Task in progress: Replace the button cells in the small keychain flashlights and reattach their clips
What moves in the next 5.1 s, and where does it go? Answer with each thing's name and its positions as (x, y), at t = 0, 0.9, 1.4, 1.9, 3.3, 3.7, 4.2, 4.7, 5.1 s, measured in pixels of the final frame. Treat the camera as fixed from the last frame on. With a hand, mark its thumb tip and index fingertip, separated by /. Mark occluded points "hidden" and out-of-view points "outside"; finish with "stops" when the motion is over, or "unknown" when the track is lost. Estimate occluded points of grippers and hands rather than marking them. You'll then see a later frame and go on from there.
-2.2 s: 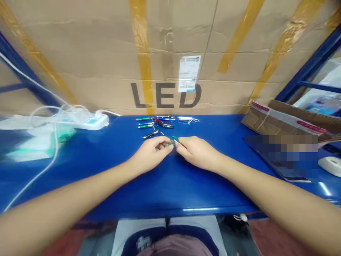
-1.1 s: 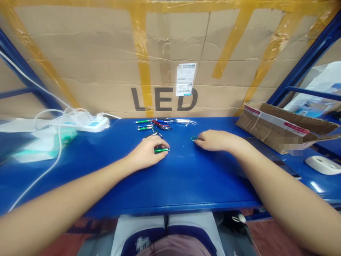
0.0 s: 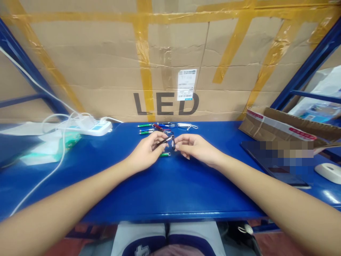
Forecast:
black keychain flashlight: (161, 143) (164, 149) (164, 147) (168, 149) (161, 151) (161, 150) (166, 151) hidden hidden
black carabiner clip: (173, 142) (174, 148) (175, 148) (175, 141) (176, 149) (177, 149) (172, 151) stops
left hand: (167, 144)/(168, 139) (170, 150)/(177, 144) (168, 143)/(172, 146) (170, 145)/(168, 157) (172, 150)/(172, 149) (172, 148)/(171, 150) (169, 143)/(166, 156) (168, 146)/(166, 159) (168, 147)/(167, 159)
right hand: (174, 147)/(173, 145) (173, 145)/(174, 149) (174, 151)/(175, 157) (175, 141)/(178, 146) (175, 144)/(181, 154) (173, 142)/(185, 155) (170, 148)/(176, 154) (173, 157)/(180, 162) (174, 157)/(181, 162)

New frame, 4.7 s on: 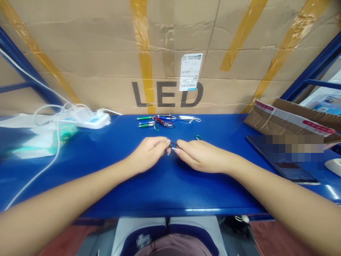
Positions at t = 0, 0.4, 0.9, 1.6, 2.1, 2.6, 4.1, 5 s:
black keychain flashlight: hidden hidden hidden (158, 137) (162, 145) (162, 143) hidden hidden
black carabiner clip: (174, 145) (174, 145) (175, 145) (189, 124) (194, 138) (194, 136) hidden hidden
green keychain flashlight: (146, 123) (146, 123) (146, 123) (146, 123) (146, 123) (146, 123) (169, 139) (162, 142)
green carabiner clip: (156, 127) (156, 127) (156, 127) hidden hidden hidden (176, 143) (179, 140)
left hand: (170, 140)/(168, 154) (169, 141)/(168, 154) (172, 141)/(171, 154) (168, 139)/(169, 135) (168, 145)/(174, 143) (167, 146)/(166, 141) (176, 141)/(172, 139) (173, 138)/(170, 146)
right hand: (175, 152)/(183, 156) (176, 152)/(183, 157) (176, 149)/(182, 154) (189, 127)/(192, 133) (194, 136)/(198, 142) (197, 139)/(198, 136) (173, 145)/(173, 144) (175, 146)/(174, 144)

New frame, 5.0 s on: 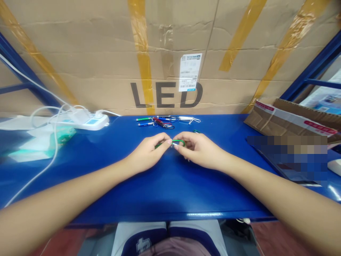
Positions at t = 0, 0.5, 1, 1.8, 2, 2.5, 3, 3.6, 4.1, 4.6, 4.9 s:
green keychain flashlight: (161, 144) (163, 144) (163, 146) (162, 149) (161, 149) (167, 144) (168, 150) (169, 151) (161, 143) stops
green carabiner clip: (178, 142) (180, 137) (178, 139) (174, 143) (173, 142) (175, 143) (176, 144) (178, 136) (190, 144) (196, 135) hidden
left hand: (172, 140)/(170, 148) (173, 141)/(170, 152) (178, 147)/(181, 144) (173, 139)/(177, 141) (171, 138)/(175, 141) (171, 141)/(175, 140) (175, 145)/(178, 142) (177, 155)/(177, 137) (167, 146)/(168, 141) (160, 133)/(159, 131) (142, 125)/(143, 120)
right hand: (174, 148)/(174, 146) (177, 140)/(173, 137) (180, 146)/(165, 144) (172, 152)/(178, 156) (173, 148)/(180, 154) (173, 147)/(183, 158) (176, 150)/(181, 153) (180, 140)/(184, 146) (191, 142)/(199, 143) (197, 137)/(199, 135) (189, 141)/(188, 135)

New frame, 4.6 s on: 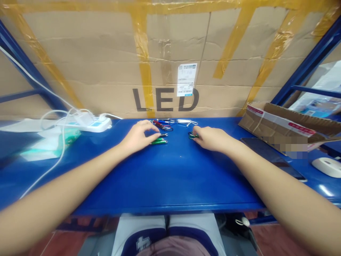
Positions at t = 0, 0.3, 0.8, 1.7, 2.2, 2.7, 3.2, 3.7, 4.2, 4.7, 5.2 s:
blue keychain flashlight: (146, 126) (146, 126) (156, 125) (169, 145) (170, 143) (170, 143) (170, 146) (171, 151) (161, 149) (161, 142) (156, 144)
blue carabiner clip: hidden hidden (164, 123) (176, 142) (175, 143) (174, 143) (176, 143) (178, 145) (187, 144) (193, 138) hidden
left hand: (160, 134)/(159, 132) (143, 127)/(144, 123) (155, 124)/(153, 126) (174, 146)/(175, 147) (173, 143)/(174, 146) (172, 142)/(174, 145) (175, 147)/(176, 149) (177, 157)/(176, 153) (167, 151)/(169, 147) (160, 141)/(161, 137) (149, 124)/(146, 122)
right hand: (194, 138)/(196, 136) (186, 141)/(186, 136) (178, 139)/(179, 126) (174, 137)/(183, 149) (176, 149)/(183, 153) (175, 147)/(184, 154) (177, 146)/(184, 153) (177, 146)/(183, 152) (188, 145)/(193, 150) (196, 139)/(199, 137) (190, 139)/(187, 132)

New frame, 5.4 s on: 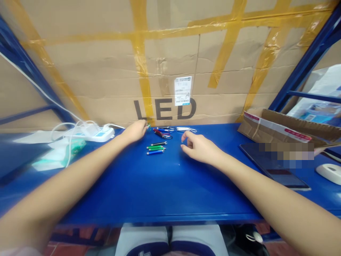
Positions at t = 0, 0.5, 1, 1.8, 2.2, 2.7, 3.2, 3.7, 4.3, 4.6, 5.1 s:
green keychain flashlight: (147, 127) (160, 145) (159, 154) (161, 150) (161, 149) (159, 146) (160, 147) (159, 149) (162, 154) (159, 160) (159, 160)
green carabiner clip: (151, 130) (168, 145) (174, 145) (171, 150) (169, 148) (168, 145) (169, 146) (168, 146) (172, 148) stops
left hand: (149, 128)/(146, 130) (165, 147)/(166, 147) (170, 156)/(173, 151) (169, 150)/(171, 147) (168, 148)/(170, 147) (166, 146)/(168, 143) (167, 147)/(170, 144) (168, 150)/(174, 148) (171, 155)/(171, 139) (173, 153)/(171, 141) (172, 151)/(174, 146)
right hand: (184, 147)/(183, 143) (169, 149)/(170, 150) (171, 143)/(174, 147) (171, 147)/(174, 152) (165, 154)/(171, 157) (169, 146)/(177, 158) (173, 146)/(182, 157) (171, 147)/(179, 159) (174, 150)/(177, 157) stops

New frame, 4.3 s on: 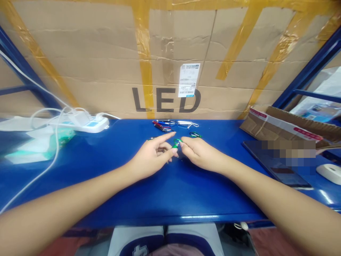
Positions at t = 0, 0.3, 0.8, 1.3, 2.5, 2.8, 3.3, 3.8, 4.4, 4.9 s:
green keychain flashlight: (172, 149) (168, 156) (169, 157) (166, 152) (162, 145) (163, 145) (163, 145) (163, 145) hidden hidden
green carabiner clip: (177, 142) (177, 143) (177, 142) (185, 142) (195, 138) hidden hidden hidden hidden hidden
black keychain flashlight with clip: (165, 129) (165, 129) (165, 129) (165, 129) (165, 129) (165, 129) (163, 128) (172, 124) (171, 141) (173, 143)
left hand: (177, 150)/(176, 132) (180, 148)/(176, 134) (179, 146)/(179, 140) (172, 155)/(174, 152) (164, 148)/(166, 142) (160, 148)/(162, 135) (162, 129)/(163, 128) (179, 128)/(176, 126) (176, 134)/(173, 145) (178, 142)/(178, 145)
right hand: (180, 145)/(183, 153) (180, 146)/(185, 153) (179, 145)/(185, 152) (186, 144)/(191, 150) (187, 141)/(186, 128) (192, 134)/(191, 135) (195, 131)/(194, 132) (182, 134)/(180, 126) (178, 141)/(180, 143) (179, 140)/(182, 139)

